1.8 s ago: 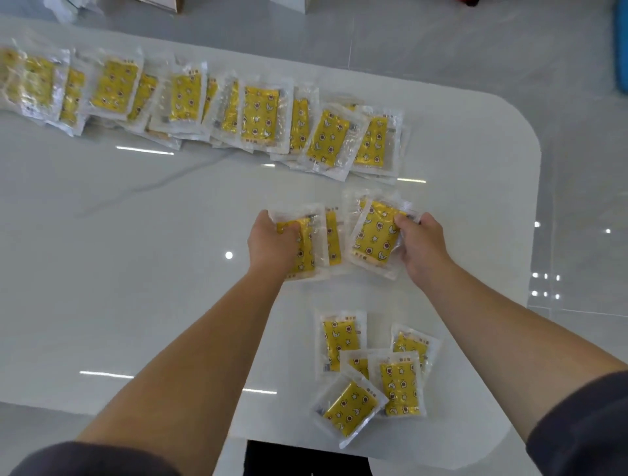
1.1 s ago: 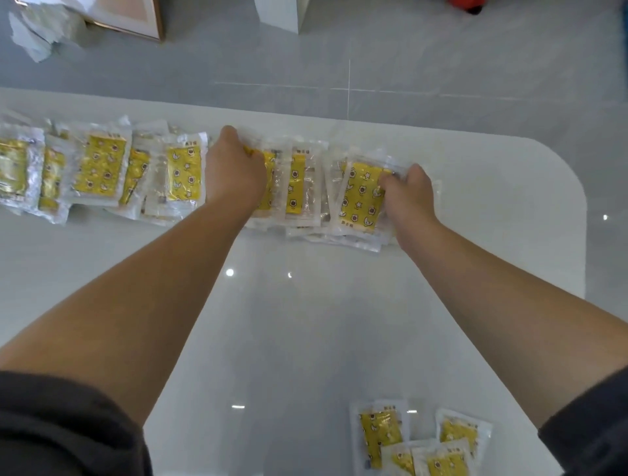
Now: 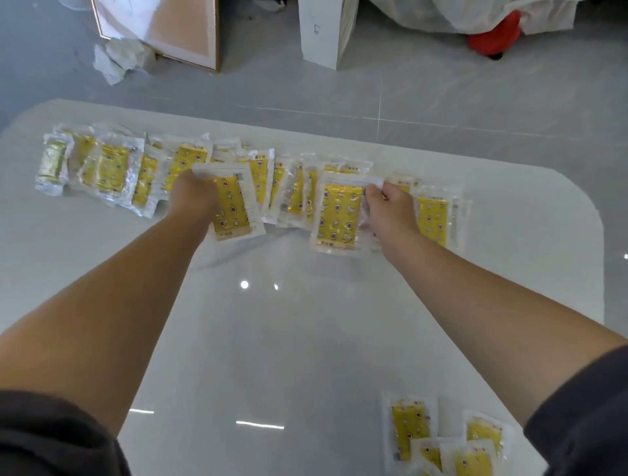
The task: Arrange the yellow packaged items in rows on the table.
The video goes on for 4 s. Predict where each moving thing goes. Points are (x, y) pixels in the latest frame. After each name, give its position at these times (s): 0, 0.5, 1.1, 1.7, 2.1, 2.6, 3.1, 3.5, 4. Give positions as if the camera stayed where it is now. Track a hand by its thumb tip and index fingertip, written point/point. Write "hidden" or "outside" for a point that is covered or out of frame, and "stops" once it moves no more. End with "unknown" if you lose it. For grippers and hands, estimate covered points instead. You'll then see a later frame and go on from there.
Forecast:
yellow patterned packet: (231, 204) (201, 178) stops
yellow patterned packet: (341, 213) (260, 189) stops
yellow patterned packet: outside outside outside outside outside outside (408, 439) (381, 426) (280, 313)
yellow patterned packet: (473, 464) (473, 464) (473, 464) (473, 464) (468, 473) (467, 467) (446, 433) (433, 419) (374, 324)
yellow patterned packet: (410, 427) (410, 427) (410, 427) (410, 427) (402, 410) (403, 411) (412, 410) (391, 393) (294, 293)
yellow patterned packet: (485, 435) (485, 435) (485, 435) (485, 435) (476, 433) (480, 437) (467, 414) (475, 423) (404, 325)
yellow patterned packet: (432, 456) (432, 456) (432, 456) (432, 456) (432, 456) (434, 451) (390, 404) (354, 364) (306, 312)
left hand: (206, 182)/(209, 178) (183, 153)/(173, 141) (325, 353)/(329, 352) (427, 465)/(401, 423) (437, 474)/(418, 431) (420, 445)/(415, 442) (400, 414)/(403, 418) (366, 398)/(368, 403) (255, 288)/(253, 293)
right hand: (372, 187)/(367, 200) (295, 169)/(295, 156) (413, 355)/(402, 343) (474, 440)/(483, 404) (464, 473)/(470, 402) (468, 475)/(477, 435) (456, 438)/(460, 425) (453, 415)/(453, 403) (374, 294)/(377, 301)

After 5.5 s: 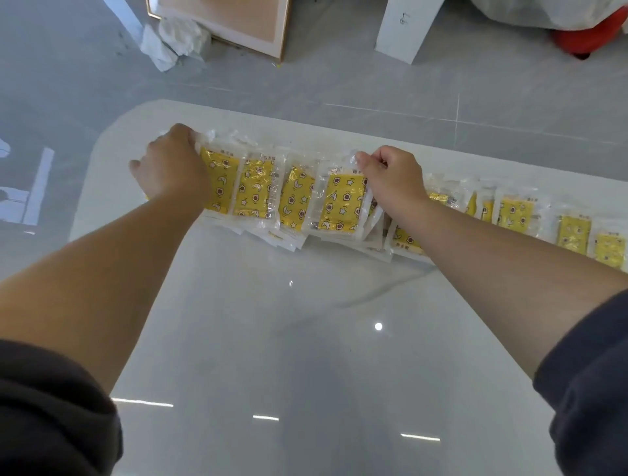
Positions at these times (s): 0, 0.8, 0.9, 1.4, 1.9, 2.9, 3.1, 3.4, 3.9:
yellow patterned packet: (341, 202) (404, 211) stops
yellow patterned packet: (218, 181) (252, 187) (252, 187) (252, 187) (252, 187) hidden hidden hidden hidden
yellow patterned packet: (371, 211) (353, 204) stops
left hand: (176, 143)/(184, 134) (376, 243)/(366, 191) (395, 294)/(390, 249) (510, 443)/(494, 373) (571, 446)/(542, 375) outside/(569, 345) outside/(572, 346) (619, 406)/(573, 347) outside/(576, 347)
right hand: (361, 151)/(367, 173) (432, 185)/(428, 180) (445, 232)/(439, 224) (556, 425)/(547, 354) (580, 434)/(565, 358) outside outside outside outside

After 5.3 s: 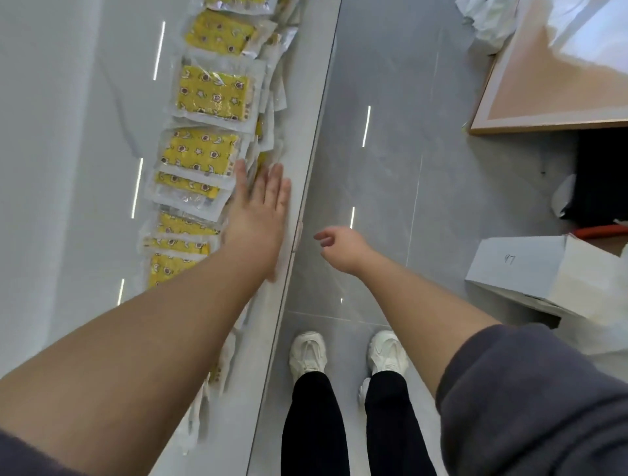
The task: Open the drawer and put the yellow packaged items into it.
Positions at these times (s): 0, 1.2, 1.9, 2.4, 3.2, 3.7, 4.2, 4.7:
white drawer with wood-grain bottom: (297, 236) (329, 230) (343, 233) (352, 242) (351, 256) stops
yellow patterned packet: (164, 352) (164, 352) (164, 352) (164, 352) (164, 352) (164, 352) (158, 350) (167, 367)
yellow patterned packet: (138, 407) (138, 407) (138, 407) (138, 407) (138, 407) (158, 392) (142, 407) (148, 429)
left hand: (276, 272)/(281, 171) (269, 276)/(279, 171) (272, 255)/(282, 171) (266, 261)/(281, 173) (209, 389)/(182, 373) (152, 388)/(108, 380) (108, 386)/(108, 391) (122, 334)/(127, 327)
right hand: (328, 248)/(316, 236) (359, 241)/(358, 235) (366, 242)/(371, 218) (395, 249)/(398, 224) (295, 340)/(279, 316) (187, 388)/(179, 380) (150, 389)/(144, 365) (161, 347)/(173, 360)

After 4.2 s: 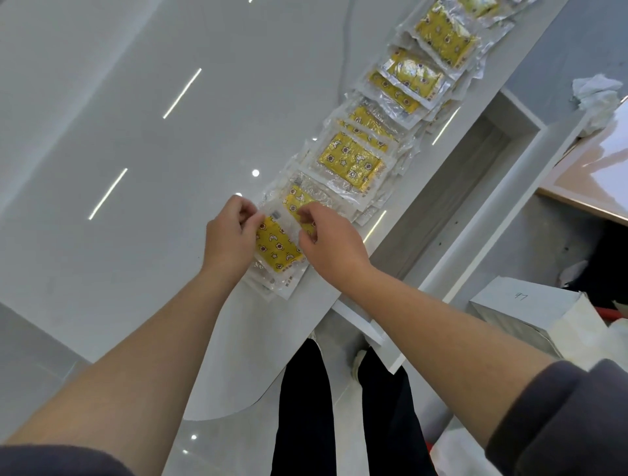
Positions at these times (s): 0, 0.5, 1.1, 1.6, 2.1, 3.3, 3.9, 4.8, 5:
yellow patterned packet: (304, 208) (305, 224) (309, 248) (319, 266) (337, 297) (405, 244) (389, 264) (415, 223) (418, 217)
yellow patterned packet: (276, 243) (275, 261) (275, 261) (268, 252) (271, 299) (383, 270) (372, 283) (400, 245) (417, 232)
yellow patterned packet: hidden hidden hidden (264, 281) (253, 340) (386, 297) (376, 299) (388, 286) (388, 286)
left hand: (259, 214)/(257, 217) (277, 182)/(276, 181) (279, 207)/(285, 217) (254, 250)/(231, 250) (236, 299)/(222, 302) (363, 272)/(356, 279) (338, 286)/(336, 282) (377, 245)/(378, 240) (394, 230)/(394, 226)
right hand: (301, 229)/(296, 211) (323, 202)/(331, 216) (317, 226)/(329, 234) (328, 245)/(335, 249) (342, 276)/(353, 280) (412, 228)/(413, 227) (401, 246)/(398, 248) (433, 208)/(423, 199) (412, 206)/(407, 199)

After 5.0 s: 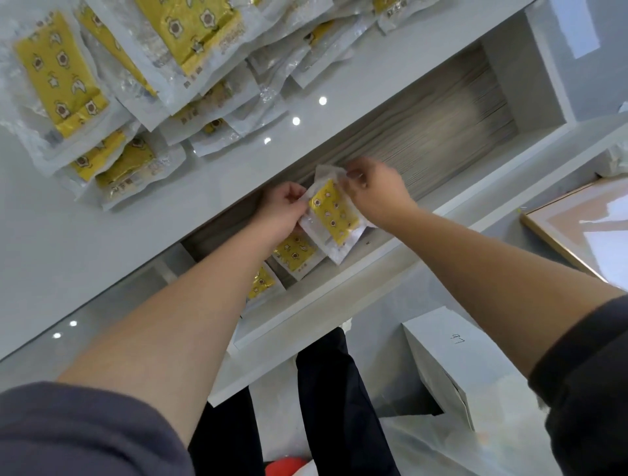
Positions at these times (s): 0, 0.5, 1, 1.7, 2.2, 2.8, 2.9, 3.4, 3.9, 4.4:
yellow patterned packet: (353, 195) (369, 174) (369, 174) (331, 229) (312, 221) (315, 233) stops
yellow patterned packet: (334, 212) (338, 209) (325, 221) (360, 187) (375, 194) (355, 201) (355, 202) (352, 197) stops
yellow patterned packet: (293, 249) (292, 245) (276, 253) (284, 256) stops
left hand: (308, 201)/(311, 195) (285, 234)/(260, 217) (265, 228)/(254, 235) (305, 197)/(304, 196) (321, 183)/(324, 184) (308, 198)/(330, 181) (307, 197)/(335, 173) (309, 217)/(316, 179) (136, 171)/(154, 162) (51, 89)/outside
right hand: (343, 173)/(344, 163) (338, 190)/(346, 200) (329, 196)/(332, 194) (357, 167)/(360, 157) (372, 176)/(375, 179) (352, 184)/(353, 185) (352, 186)/(356, 186) (369, 183)/(371, 171) (231, 142)/(224, 146) (82, 135)/(91, 140)

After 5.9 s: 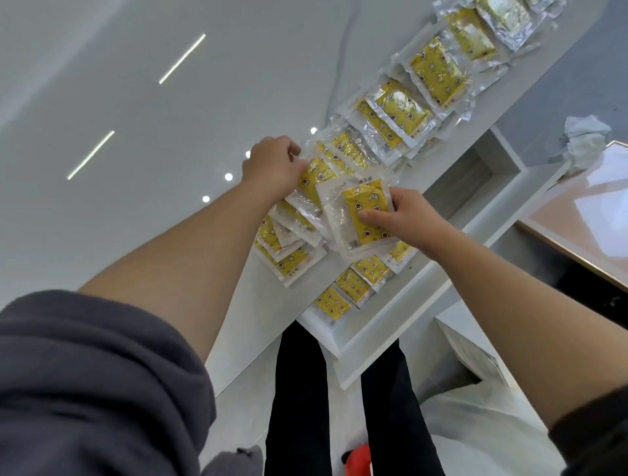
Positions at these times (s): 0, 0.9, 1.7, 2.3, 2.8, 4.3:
yellow patterned packet: (319, 182) (435, 241) (379, 254) (408, 239) (445, 205) (457, 182)
yellow patterned packet: (368, 211) (479, 207) (411, 214) (430, 202) hidden hidden
left hand: (307, 157)/(298, 150) (428, 207)/(428, 213) (360, 231)/(365, 235) (393, 212)/(396, 214) (424, 194)/(420, 200) (433, 169)/(431, 164)
right hand: (355, 213)/(357, 207) (478, 214)/(477, 211) (416, 213)/(416, 206) (439, 192)/(436, 179) (449, 186)/(445, 190) (462, 183)/(442, 160)

